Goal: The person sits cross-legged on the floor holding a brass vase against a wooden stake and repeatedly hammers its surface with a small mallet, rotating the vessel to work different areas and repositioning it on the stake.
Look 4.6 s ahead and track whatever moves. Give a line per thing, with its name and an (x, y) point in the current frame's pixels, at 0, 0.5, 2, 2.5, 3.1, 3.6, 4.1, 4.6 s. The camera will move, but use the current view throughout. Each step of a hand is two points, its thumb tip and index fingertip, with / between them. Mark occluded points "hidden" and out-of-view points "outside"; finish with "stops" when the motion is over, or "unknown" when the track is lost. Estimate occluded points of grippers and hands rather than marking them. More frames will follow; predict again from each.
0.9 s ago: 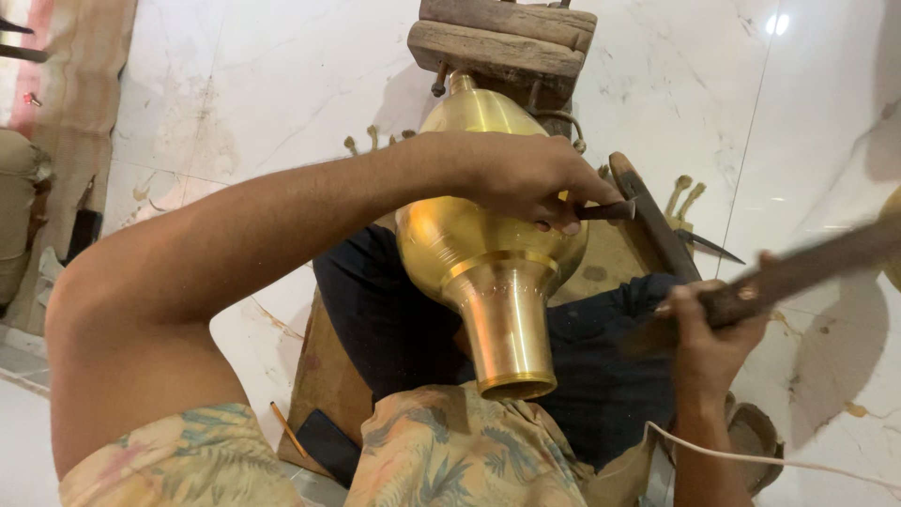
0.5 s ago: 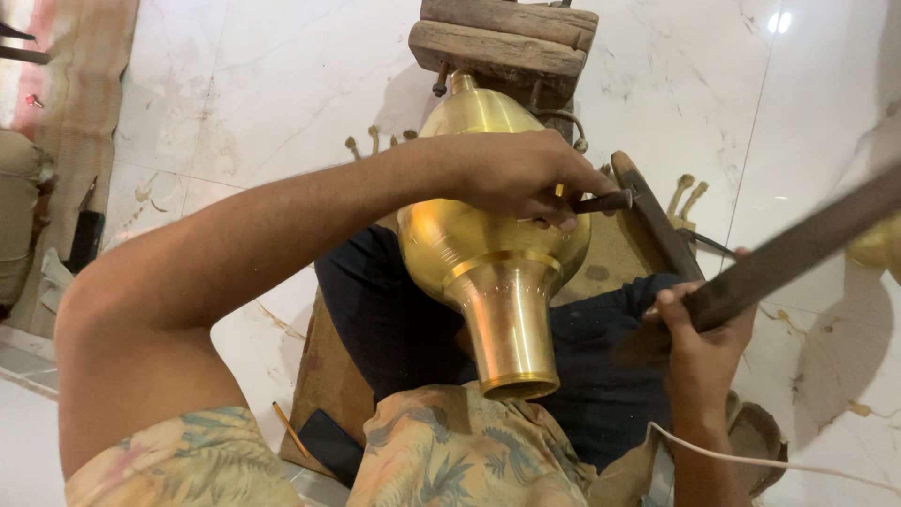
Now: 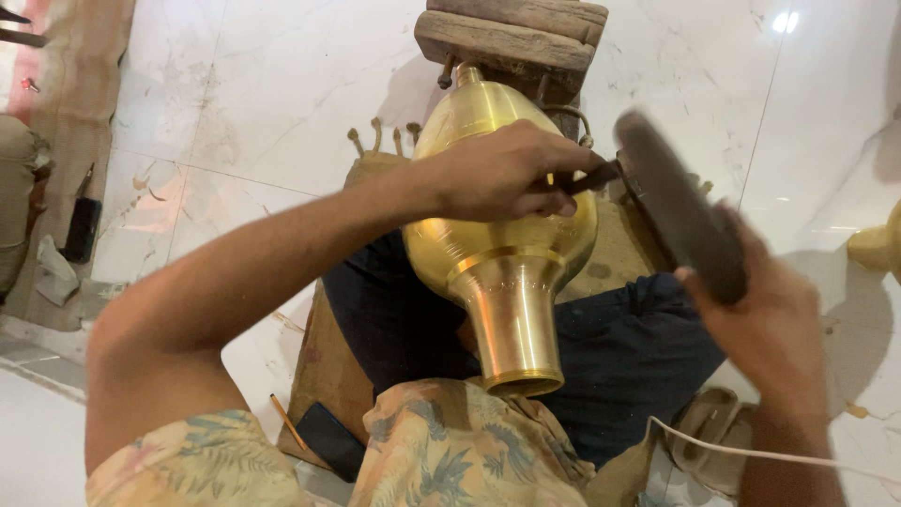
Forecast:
small metal chisel: (591, 179) (501, 169) (588, 130) (568, 174) (596, 235) (594, 190) (594, 190) (506, 176)
dark flat wooden mallet bar: (681, 206) (658, 118) (703, 250) (680, 192) (701, 286) (654, 262) (785, 258) (755, 117)
left hand: (572, 205)/(608, 169) (529, 194)/(512, 155) (586, 178)/(612, 129) (562, 206)/(592, 149) (564, 253)/(592, 239) (568, 225)/(603, 187) (566, 220)/(601, 183) (524, 208)/(520, 159)
right hand: (677, 273)/(744, 208) (741, 173)/(702, 89) (641, 322)/(700, 275) (716, 249)/(784, 200) (637, 314)/(700, 295) (633, 328)/(686, 280) (689, 286)/(762, 241) (719, 220)/(733, 163)

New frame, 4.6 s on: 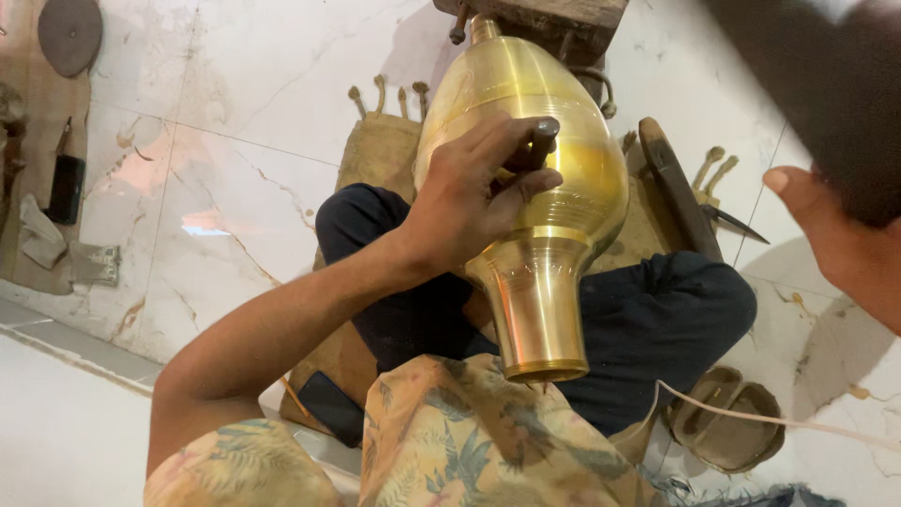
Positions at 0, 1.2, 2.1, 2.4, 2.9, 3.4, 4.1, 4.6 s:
small metal chisel: (535, 144) (619, 169) (485, 152) (471, 164) (523, 141) (621, 212) (548, 133) (600, 202)
dark flat wooden mallet bar: (816, 85) (787, 214) (647, 116) (550, 43) (683, 81) (714, 255) (852, 235) (704, 233)
left hand: (551, 181)/(552, 125) (590, 199)/(648, 158) (519, 172)/(499, 136) (509, 172)/(483, 152) (541, 168)/(541, 121) (584, 230)/(631, 202) (554, 174)/(565, 97) (571, 214)/(629, 194)
right hand: (760, 199)/(784, 136) (690, 283)/(772, 244) (746, 135)/(676, 71) (695, 98)/(650, 42) (743, 154)/(752, 85) (682, 292)/(758, 261) (783, 211)/(805, 218) (689, 281)/(768, 270)

